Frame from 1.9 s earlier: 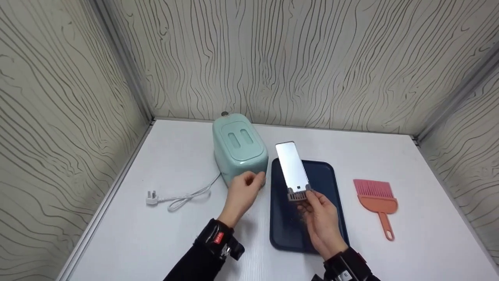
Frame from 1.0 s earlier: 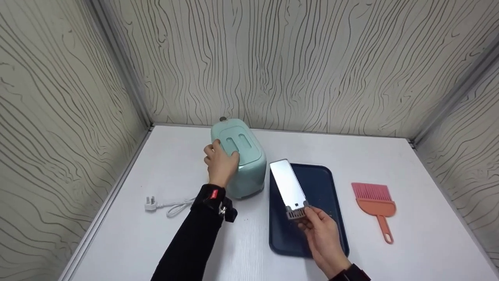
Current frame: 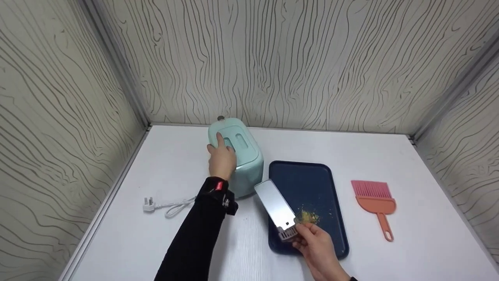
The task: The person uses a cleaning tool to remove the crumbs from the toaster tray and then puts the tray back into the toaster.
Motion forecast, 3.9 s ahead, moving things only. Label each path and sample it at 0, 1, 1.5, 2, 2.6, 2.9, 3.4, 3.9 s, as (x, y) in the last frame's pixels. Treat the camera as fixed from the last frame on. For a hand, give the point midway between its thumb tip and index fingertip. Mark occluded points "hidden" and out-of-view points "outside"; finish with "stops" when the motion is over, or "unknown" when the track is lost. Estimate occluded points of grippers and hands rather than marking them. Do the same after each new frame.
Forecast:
metal toaster crumb tray: (277, 209) (254, 218) (252, 219) (254, 215) (250, 212) (249, 211) stops
right hand: (301, 230) (275, 238) (273, 239) (277, 234) (271, 230) (268, 230) (265, 228) (264, 226)

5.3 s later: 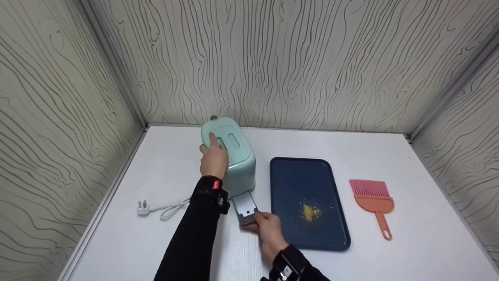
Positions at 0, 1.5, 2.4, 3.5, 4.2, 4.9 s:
metal toaster crumb tray: (245, 207) (242, 199) stops
right hand: (261, 221) (256, 205) (254, 202) (254, 198) (253, 200) (264, 193)

